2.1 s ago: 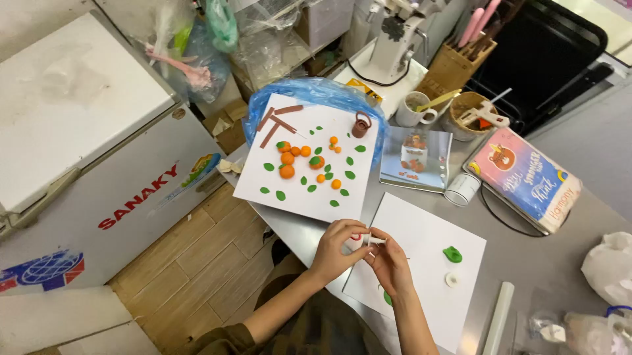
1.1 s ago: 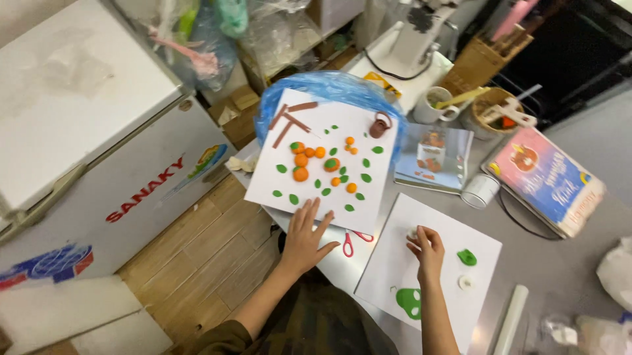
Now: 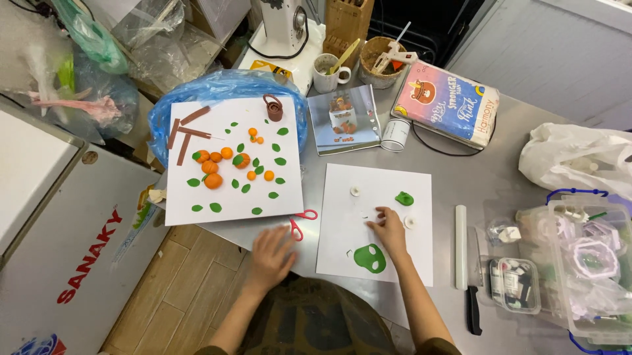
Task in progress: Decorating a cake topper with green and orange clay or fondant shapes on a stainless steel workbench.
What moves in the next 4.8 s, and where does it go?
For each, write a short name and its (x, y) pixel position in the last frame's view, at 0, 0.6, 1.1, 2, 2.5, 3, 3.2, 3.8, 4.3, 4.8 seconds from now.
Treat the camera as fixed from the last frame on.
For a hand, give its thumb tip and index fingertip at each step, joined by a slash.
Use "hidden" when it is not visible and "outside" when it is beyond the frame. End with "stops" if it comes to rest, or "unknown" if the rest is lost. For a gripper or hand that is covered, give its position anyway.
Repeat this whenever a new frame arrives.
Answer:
large white leaf plunger cutter: (410, 222) (403, 224) (362, 255) hidden hidden hidden hidden (369, 258) (371, 260) (378, 256)
left hand: (295, 252)/(293, 234) (338, 248)/(334, 223) (342, 253)/(342, 240) (367, 249)/(366, 246) (367, 257)/(371, 237) (374, 261)/(375, 246) (374, 256)/(375, 243) (365, 254)/(377, 240) (344, 257)/(345, 246) (354, 256)/(356, 248)
right hand: (366, 225)/(374, 212) (396, 230)/(403, 221) (360, 257)/(365, 253) unknown

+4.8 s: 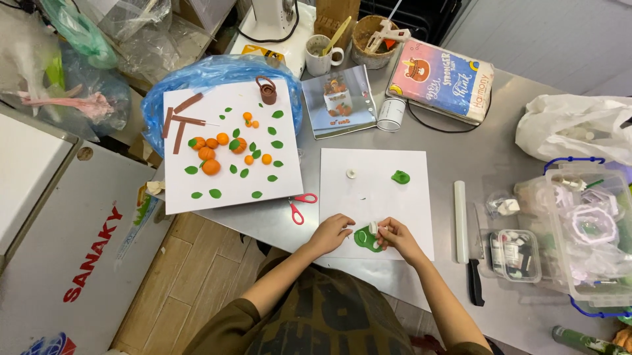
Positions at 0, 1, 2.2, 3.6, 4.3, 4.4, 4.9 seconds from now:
large white leaf plunger cutter: (375, 231) (392, 229) (381, 236) (389, 226) (388, 221) (386, 212) (382, 198)
green fondant leaf: hidden hidden (378, 237) (389, 229) (386, 223) (382, 211) hidden
left hand: (352, 232)/(353, 224) (373, 227)/(374, 221) (380, 238)/(377, 227) (387, 253)/(390, 221) (383, 247)/(387, 217) (379, 243)/(382, 213) (364, 206)/(360, 203)
right hand: (379, 227)/(378, 231) (400, 231)/(393, 227) (385, 232)/(379, 229) (390, 227)/(395, 227) (388, 222)/(390, 222) (389, 214)/(390, 212) (375, 202)/(384, 199)

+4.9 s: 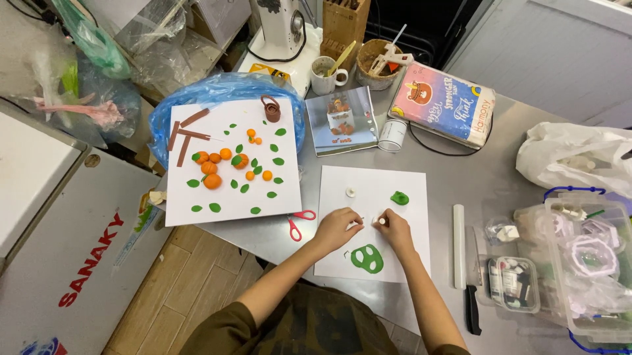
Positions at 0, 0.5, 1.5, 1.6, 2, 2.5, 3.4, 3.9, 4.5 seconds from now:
large white leaf plunger cutter: (381, 221) hidden hidden hidden hidden hidden (406, 214) (336, 198) (226, 192)
left hand: (362, 228)/(359, 224) (381, 225)/(378, 218) (390, 191)/(395, 181) (389, 196)/(395, 183) (389, 199)/(390, 181) (388, 197)/(389, 174) (293, 241)/(287, 228) (286, 246)/(284, 233) (245, 246)/(242, 239)
right hand: (374, 224)/(383, 221) (377, 227)/(384, 224) (372, 224)/(382, 221) (373, 223)/(384, 219) (379, 222)/(382, 219) (383, 220)/(386, 219) (411, 209)/(403, 212) (346, 198)/(343, 193) (239, 187)/(241, 190)

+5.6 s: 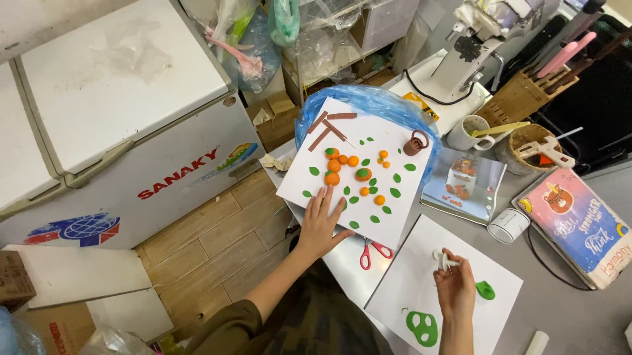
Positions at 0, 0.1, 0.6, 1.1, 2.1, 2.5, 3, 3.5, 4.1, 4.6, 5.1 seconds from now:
large white leaf plunger cutter: (445, 261) (458, 280) (482, 321) (477, 319) (510, 335) stops
flat green fondant sheet: (422, 327) (422, 327) (422, 327) (422, 327) (415, 319) (414, 309) (439, 286) (435, 292) (430, 278) (434, 281) (433, 337)
left hand: (354, 233)/(342, 198) (355, 239)/(345, 204) (356, 224)/(343, 195) (357, 245)/(350, 215) (406, 311)/(407, 307) (411, 303)/(411, 296) (428, 288)/(435, 284) (426, 288)/(434, 288) (420, 274)/(427, 275) (430, 275)/(431, 278) (423, 334)/(423, 335)
right hand: (468, 261)/(454, 258) (478, 280)/(464, 276) (503, 323)/(487, 316) (498, 321)/(483, 315) (414, 324)/(426, 321) (422, 300)/(425, 295) (442, 293)/(444, 288) (439, 293)/(441, 288) (439, 296)/(440, 292) (435, 296)/(437, 293) (451, 296)/(447, 289)

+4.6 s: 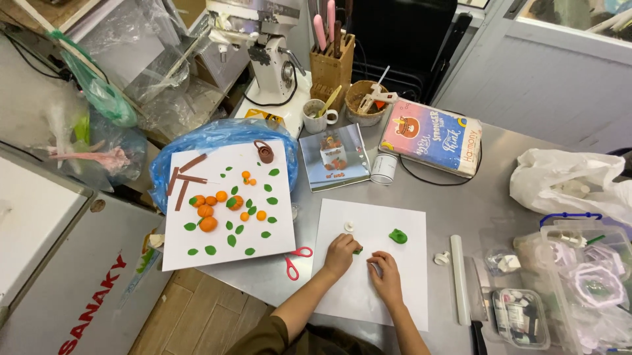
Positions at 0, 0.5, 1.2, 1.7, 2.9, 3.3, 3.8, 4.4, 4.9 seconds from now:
flat green fondant sheet: (357, 250) (373, 300) (345, 270) (344, 258) hidden hidden hidden hidden hidden
green fondant lump: (398, 236) (398, 236) (381, 236) (347, 271) hidden (396, 294) (316, 287) hidden hidden
left hand: (356, 247)/(358, 248) (370, 302)/(370, 303) (343, 271)/(347, 262) (330, 258)/(349, 248) (321, 275)/(377, 269) (321, 262)/(364, 254) (304, 242)/(317, 268) (332, 274)/(381, 284) (294, 241)/(308, 266)
right hand: (369, 262)/(369, 258) (386, 252)/(381, 248) (381, 243)/(392, 234) (350, 274)/(355, 264) (344, 292)/(351, 269) (426, 279)/(391, 281) (372, 317)/(375, 284) (417, 300)/(395, 293) (355, 337)/(353, 294)

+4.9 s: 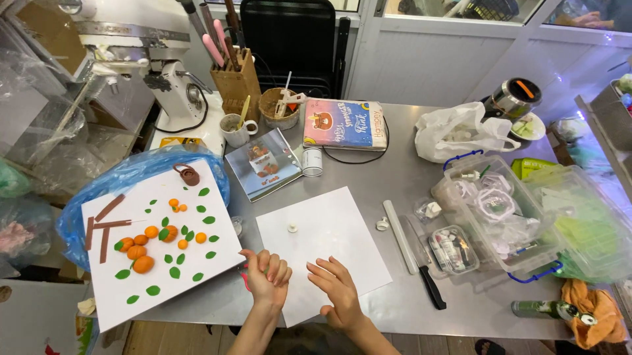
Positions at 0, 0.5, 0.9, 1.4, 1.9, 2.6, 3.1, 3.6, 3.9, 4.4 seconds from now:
small white plunger cutter: (292, 228) (292, 228) (292, 228) (294, 224) (368, 234) (386, 245) stops
green fondant lump: hidden hidden (294, 273) (258, 298) (280, 282) (304, 265) (290, 267) (312, 264) (313, 267) (308, 272)
green metal clay extruder: (481, 175) (481, 175) (481, 175) (481, 175) (481, 175) (481, 175) (490, 177) (499, 180) (521, 175) (420, 170)
left hand: (243, 251)/(264, 268) (291, 272)/(331, 268) (279, 255)/(302, 263) (248, 276)/(255, 290) (234, 272)/(243, 286) (294, 249)/(306, 253) (273, 246)/(291, 264) (303, 248)/(316, 245) (306, 250)/(316, 256) (293, 242)/(306, 268)
right hand: (320, 309)/(310, 274) (376, 232)/(355, 247) (286, 310)/(288, 288) (288, 230)/(304, 215) (363, 232)/(369, 232) (445, 203)/(451, 198) (484, 181)/(483, 182) (509, 173)/(511, 177) (562, 187)/(562, 189) (465, 177)/(463, 178)

